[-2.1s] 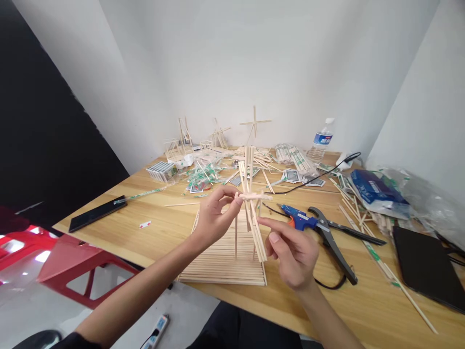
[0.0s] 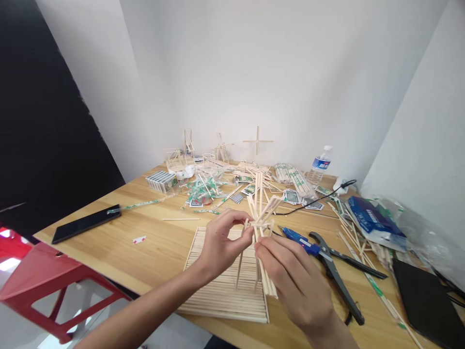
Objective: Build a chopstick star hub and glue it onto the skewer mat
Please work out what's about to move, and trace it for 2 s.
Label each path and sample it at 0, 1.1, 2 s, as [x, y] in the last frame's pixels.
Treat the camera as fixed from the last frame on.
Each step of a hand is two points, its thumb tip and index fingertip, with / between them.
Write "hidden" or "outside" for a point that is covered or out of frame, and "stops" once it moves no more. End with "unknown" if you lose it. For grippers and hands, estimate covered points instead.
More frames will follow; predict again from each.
left hand: [249, 227]/[251, 223] [249, 227]/[251, 222] [275, 318]/[251, 216]
right hand: [266, 262]/[253, 249] [272, 261]/[254, 248] [318, 253]/[311, 239]

